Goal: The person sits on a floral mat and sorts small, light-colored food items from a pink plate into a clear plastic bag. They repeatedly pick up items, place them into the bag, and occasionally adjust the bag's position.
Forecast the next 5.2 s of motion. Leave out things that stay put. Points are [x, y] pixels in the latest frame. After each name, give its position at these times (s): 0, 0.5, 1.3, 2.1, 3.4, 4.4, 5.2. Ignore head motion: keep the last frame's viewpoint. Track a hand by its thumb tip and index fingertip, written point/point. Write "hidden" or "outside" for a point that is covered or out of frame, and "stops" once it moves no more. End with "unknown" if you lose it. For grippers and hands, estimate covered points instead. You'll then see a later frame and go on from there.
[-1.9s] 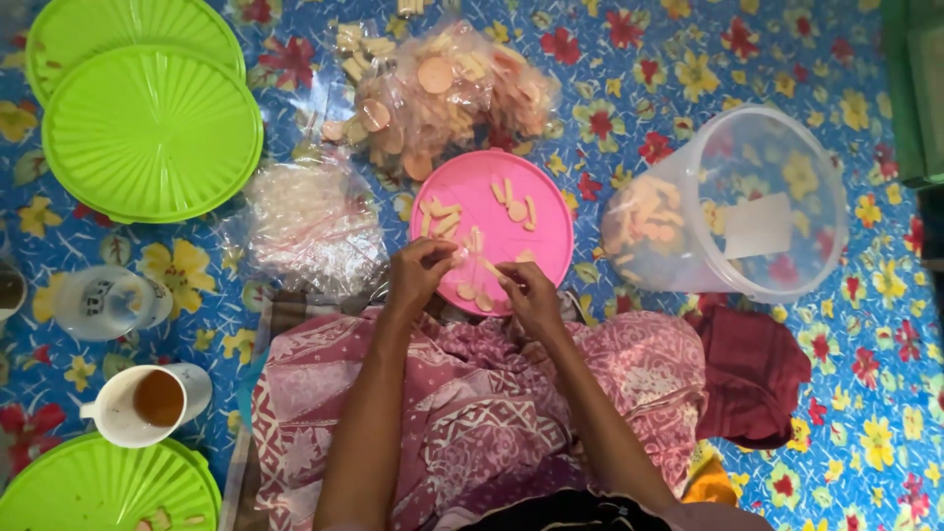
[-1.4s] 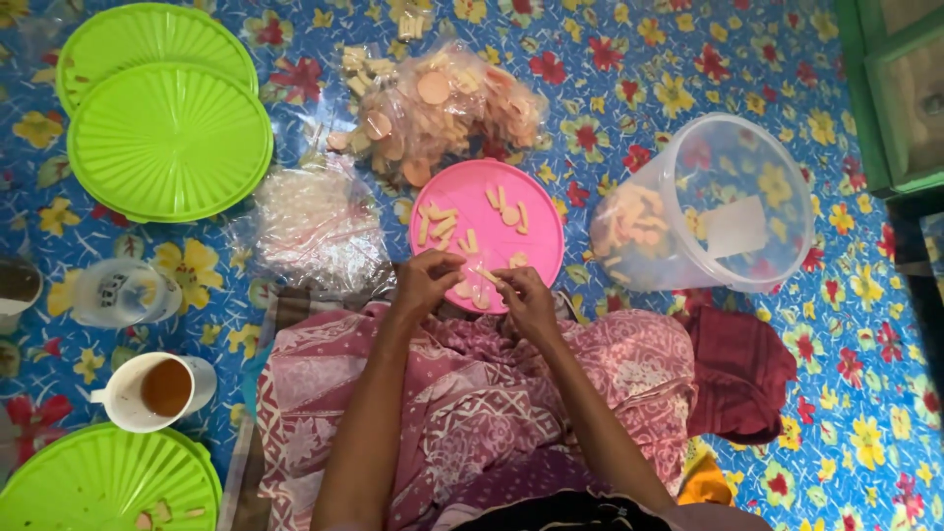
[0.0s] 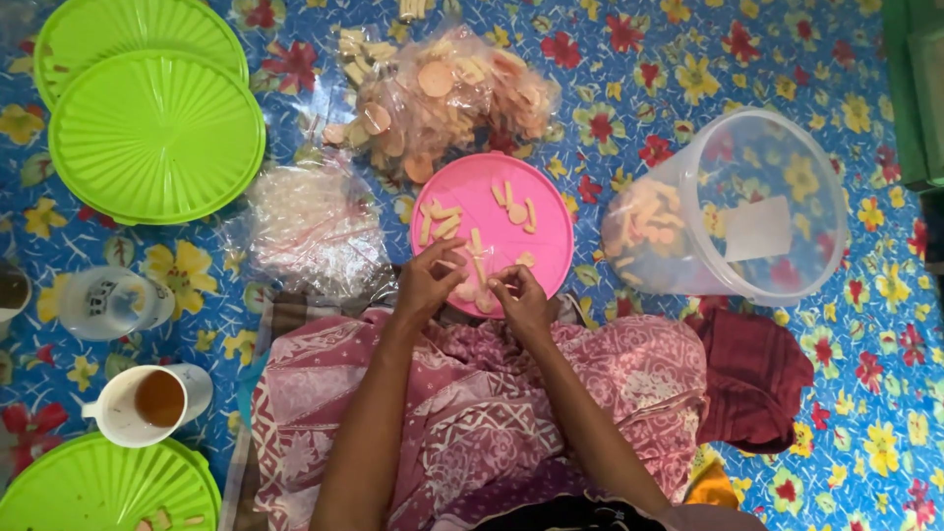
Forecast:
small clear plastic bag: [474, 280] [473, 283] [477, 289] [478, 301] [459, 271] [474, 284] [497, 295]
pale yellow snack stick: [479, 271] [478, 268] [479, 287] [478, 298] [459, 271] hidden hidden
pale yellow snack stick: [476, 239] [476, 239] [476, 239] [476, 239] [476, 238] [486, 270] [503, 285]
left hand: [466, 274]/[464, 240] [476, 266]/[472, 252] [471, 264]/[469, 258] [471, 286]/[468, 273] [456, 263]/[454, 252] [466, 272]/[465, 259] [498, 281]/[499, 268]
right hand: [489, 281]/[499, 275] [487, 279]/[499, 274] [496, 282]/[500, 276] [494, 294]/[503, 282] [477, 255]/[479, 233] [494, 272]/[499, 262] [512, 284]/[516, 276]

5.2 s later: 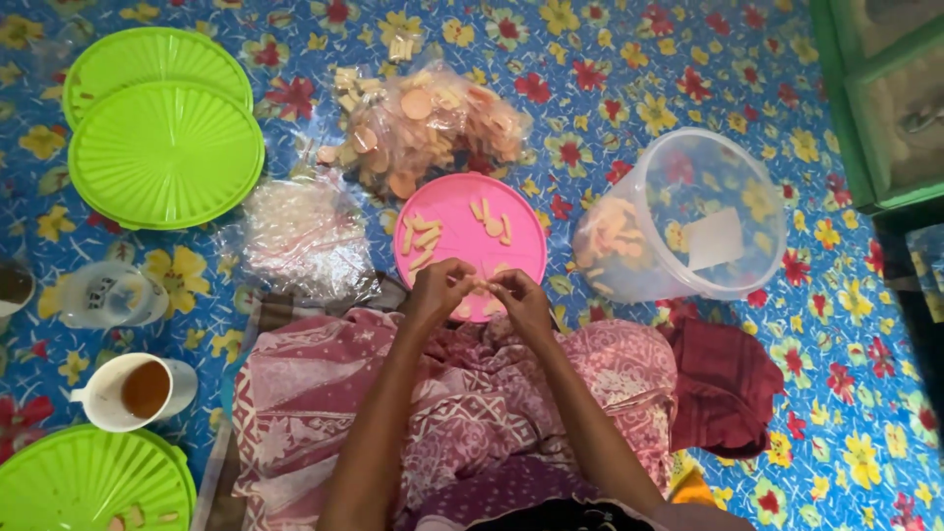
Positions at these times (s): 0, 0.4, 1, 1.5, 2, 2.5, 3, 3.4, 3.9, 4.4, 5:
small clear plastic bag: [475, 295] [487, 281] [492, 278] [488, 277] [485, 281] [488, 290] [502, 287] [543, 215] [550, 98] hidden hidden
pale yellow snack stick: [479, 285] [489, 268] [492, 270] [488, 270] [484, 278] [486, 291] [503, 282] hidden hidden hidden hidden
left hand: [475, 282]/[476, 269] [481, 263]/[480, 253] [490, 260]/[486, 249] [487, 251]/[484, 250] [483, 255]/[481, 259] [480, 262]/[483, 270] [430, 245]/[441, 244] [308, 235]/[317, 234] [311, 233]/[318, 230] [325, 237]/[319, 233] [363, 289]/[359, 285]
right hand: [488, 285]/[492, 278] [493, 269]/[501, 253] [498, 260]/[500, 258] [495, 268]/[498, 265] [497, 278]/[503, 278] [500, 296]/[507, 297] [515, 296]/[516, 293] [551, 233]/[554, 229] [552, 124]/[561, 106] [469, 287]/[468, 279] [486, 313]/[481, 306]

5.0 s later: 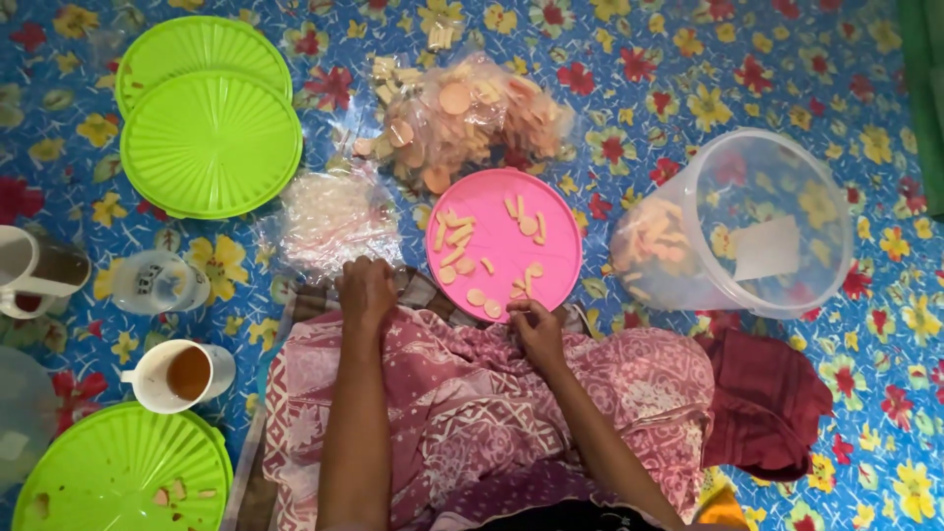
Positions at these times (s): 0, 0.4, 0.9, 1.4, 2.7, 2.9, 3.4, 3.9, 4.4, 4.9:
small clear plastic bag: hidden hidden [437, 252] [458, 260] [475, 259] [485, 275] [484, 279] [507, 256] [495, 261] [489, 259]
left hand: [390, 282]/[387, 278] [397, 292]/[393, 287] [396, 249]/[390, 247] [423, 245]/[421, 242] [449, 252]/[439, 244] [483, 269]/[474, 260] [467, 259]/[469, 252] [390, 248]/[389, 241] [500, 301]/[482, 256] [467, 264]/[463, 260]
right hand: [513, 313]/[508, 305] [513, 316]/[509, 308] [520, 291]/[520, 278] [495, 253]/[494, 246] [516, 248]/[517, 251] [500, 254]/[503, 256] [499, 258]/[498, 261] [538, 252]/[541, 254] [535, 250]/[539, 251] [529, 252]/[533, 251]

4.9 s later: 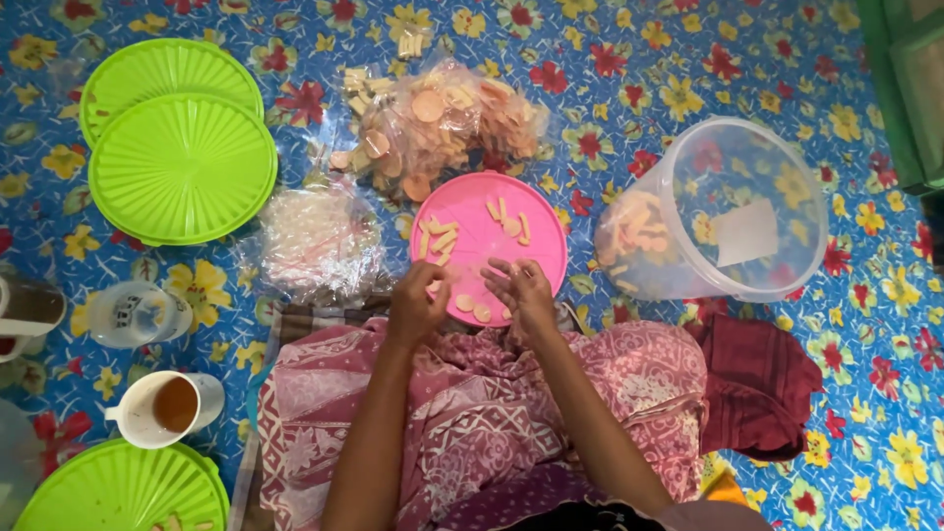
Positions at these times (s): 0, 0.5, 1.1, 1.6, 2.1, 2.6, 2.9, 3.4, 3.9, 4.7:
small clear plastic bag: [472, 277] [500, 282] [506, 291] [486, 301] [495, 316] [510, 333] [524, 329] [533, 337] [518, 334] [513, 341]
left hand: [450, 284]/[446, 280] [378, 260]/[375, 256] [371, 265]/[351, 245] [474, 290]/[475, 279] [496, 304]/[495, 298] [521, 325]/[522, 320] [520, 332]/[520, 330] [540, 342]/[536, 342] [497, 339]/[493, 318] [518, 354]/[515, 327]
right hand: [512, 267]/[516, 265] [528, 268]/[531, 268] [525, 278]/[526, 281] [508, 294]/[505, 280] [495, 308]/[497, 301] [501, 327]/[504, 319] [523, 331]/[528, 325] [545, 343]/[534, 343] [553, 348]/[543, 348] [520, 344]/[507, 336]

